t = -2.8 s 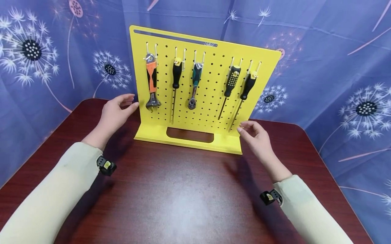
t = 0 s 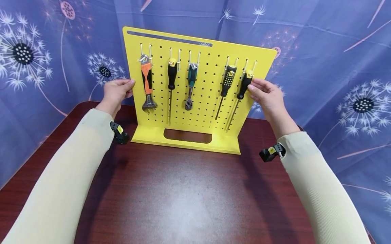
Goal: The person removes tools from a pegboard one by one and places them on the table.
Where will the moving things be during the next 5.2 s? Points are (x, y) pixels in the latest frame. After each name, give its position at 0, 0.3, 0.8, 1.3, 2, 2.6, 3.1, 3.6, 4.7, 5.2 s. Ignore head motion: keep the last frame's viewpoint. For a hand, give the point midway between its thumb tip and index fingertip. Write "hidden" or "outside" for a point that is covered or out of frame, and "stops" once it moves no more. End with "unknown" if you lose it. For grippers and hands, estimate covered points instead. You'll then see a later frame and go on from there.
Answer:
long black screwdriver with yellow cap: (241, 96) (241, 96) (240, 95) (240, 96) (240, 97) (241, 99) (242, 101) (244, 102) (243, 113) (247, 119)
right hand: (252, 83) (251, 83) (247, 84) (246, 86) (246, 86) (246, 88) (247, 89) (248, 90) (248, 101) (250, 107)

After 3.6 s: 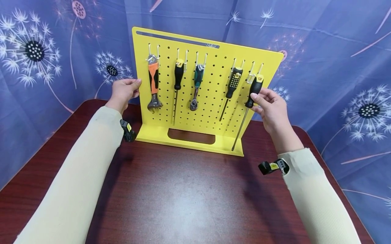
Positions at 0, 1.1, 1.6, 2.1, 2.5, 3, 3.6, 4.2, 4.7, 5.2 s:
long black screwdriver with yellow cap: (249, 104) (249, 115) (252, 121) (258, 129) (258, 136) (258, 144) (255, 148) (252, 150) stops
right hand: (254, 92) (254, 103) (256, 109) (261, 118) (261, 124) (259, 133) (256, 138) (253, 142) stops

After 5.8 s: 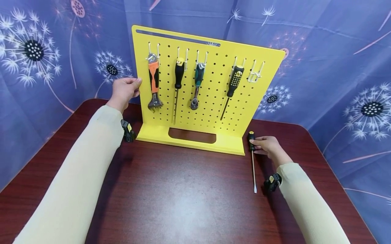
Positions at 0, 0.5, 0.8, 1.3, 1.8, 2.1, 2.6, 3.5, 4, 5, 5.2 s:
right hand: (255, 139) (256, 140) (258, 137) (270, 112) (259, 104) (252, 98) (241, 92) (234, 86) (234, 87) (236, 90) (237, 90)

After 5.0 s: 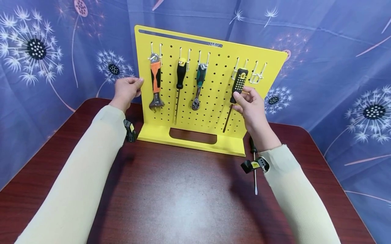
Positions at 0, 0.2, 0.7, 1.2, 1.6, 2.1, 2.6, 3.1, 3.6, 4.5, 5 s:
black screwdriver with yellow-dotted handle: (235, 97) (235, 97) (237, 100) (242, 111) (248, 119) (254, 129) (262, 138) (265, 145) (266, 154) (267, 158) (267, 158)
right hand: (238, 91) (238, 91) (241, 93) (245, 103) (251, 112) (257, 122) (264, 130) (268, 137) (265, 145) (268, 152) (270, 151)

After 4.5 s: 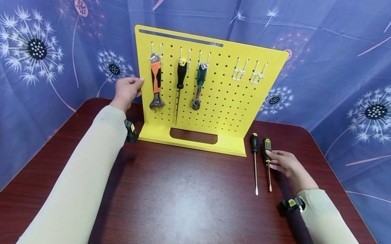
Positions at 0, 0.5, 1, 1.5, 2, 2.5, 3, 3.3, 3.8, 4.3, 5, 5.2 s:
black screwdriver with yellow-dotted handle: (268, 158) (268, 158) (269, 157) (269, 156) (271, 157) (272, 157) (272, 147) stops
right hand: (269, 152) (271, 151) (273, 150) (273, 150) (275, 150) (278, 147) (274, 124) (267, 117) (250, 109) (231, 102) (217, 95) (215, 93)

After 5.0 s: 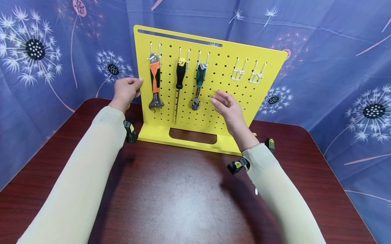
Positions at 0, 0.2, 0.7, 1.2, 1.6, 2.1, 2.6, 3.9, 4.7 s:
right hand: (217, 95) (214, 93) (207, 88) (202, 84) (200, 83) (199, 85) (199, 85) (201, 88) (200, 90)

